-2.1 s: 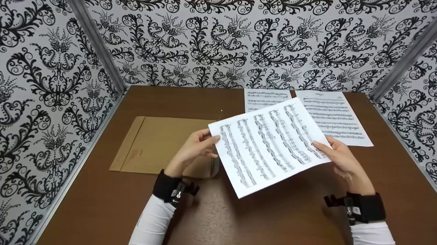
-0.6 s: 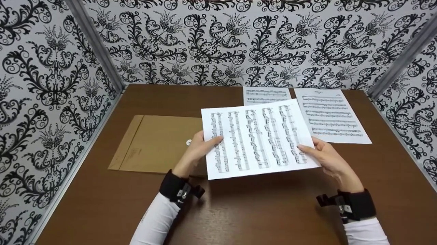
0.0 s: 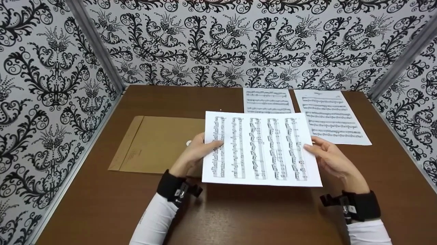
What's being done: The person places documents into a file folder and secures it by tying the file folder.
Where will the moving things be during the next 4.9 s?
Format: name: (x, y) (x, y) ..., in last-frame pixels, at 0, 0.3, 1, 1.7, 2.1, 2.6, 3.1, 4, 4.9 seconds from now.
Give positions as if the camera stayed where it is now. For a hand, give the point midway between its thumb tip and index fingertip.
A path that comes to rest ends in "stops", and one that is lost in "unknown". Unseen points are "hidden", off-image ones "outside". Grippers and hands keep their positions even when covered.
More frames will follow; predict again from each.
left hand: (225, 142) (227, 144) (230, 145) (218, 141) (212, 141) (218, 146) (218, 150) (213, 148) (210, 150)
right hand: (304, 145) (301, 145) (297, 149) (294, 143) (291, 140) (290, 138) (290, 139) (284, 138) (285, 137)

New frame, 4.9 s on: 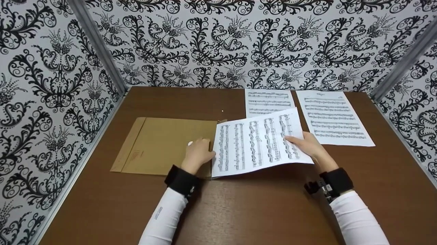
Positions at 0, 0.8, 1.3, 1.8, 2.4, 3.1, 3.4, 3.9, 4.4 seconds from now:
white sheet music page: (259, 144) (257, 142) (250, 146) (245, 148) (241, 147) (230, 145) (224, 145) (220, 145) (218, 145)
right hand: (287, 138) (285, 139) (278, 143) (275, 146) (273, 146) (260, 143) (255, 142) (248, 141) (242, 139)

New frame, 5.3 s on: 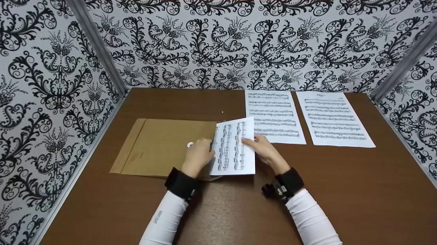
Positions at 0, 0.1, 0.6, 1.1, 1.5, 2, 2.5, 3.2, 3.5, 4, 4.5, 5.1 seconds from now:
right hand: (242, 139) (244, 138) (249, 140) (249, 143) (246, 144) (240, 144) (231, 145) (226, 147) (225, 148) (220, 148) (215, 148) (212, 148)

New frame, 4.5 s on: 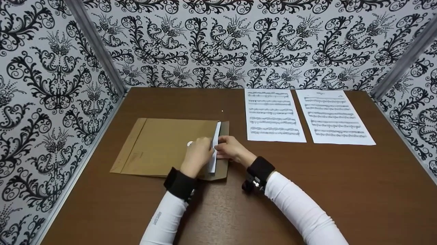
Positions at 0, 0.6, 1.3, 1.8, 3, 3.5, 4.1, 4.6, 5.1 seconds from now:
left hand: (212, 150) (212, 149) (212, 147) (213, 145) (214, 154) (218, 154) (232, 149) (246, 158) (256, 171)
right hand: (216, 147) (212, 147) (209, 147) (214, 145) (242, 137) (262, 133) (280, 136) (282, 144) (286, 149)

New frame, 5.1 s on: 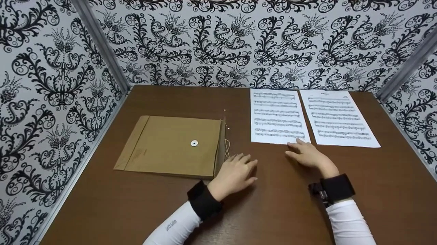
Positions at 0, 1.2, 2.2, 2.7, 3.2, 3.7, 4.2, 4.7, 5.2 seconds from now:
white sheet music page: (277, 115) (278, 138) (277, 153) (277, 153) (278, 155) stops
left hand: (257, 171) (255, 174) (256, 178) (256, 179) (256, 182) (255, 184) stops
right hand: (288, 150) (293, 183) (293, 206) (298, 192) (307, 161) (309, 148) (309, 143) (309, 141) (302, 141)

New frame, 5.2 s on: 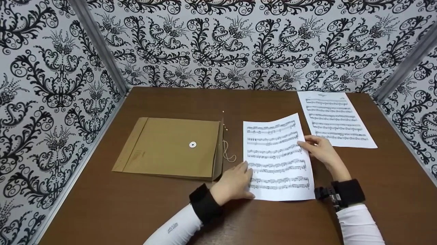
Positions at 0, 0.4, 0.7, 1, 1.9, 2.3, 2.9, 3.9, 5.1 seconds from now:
white sheet music page: (277, 157) (276, 157) (277, 156) (277, 153) (285, 139) (283, 138) (278, 135) (269, 136) (259, 143)
left hand: (253, 186) (253, 186) (254, 185) (253, 185) (254, 170) (252, 157) (240, 144) (225, 137) (216, 134)
right hand: (300, 142) (299, 146) (301, 146) (302, 143) (312, 135) (310, 133) (305, 132) (308, 128) (305, 135)

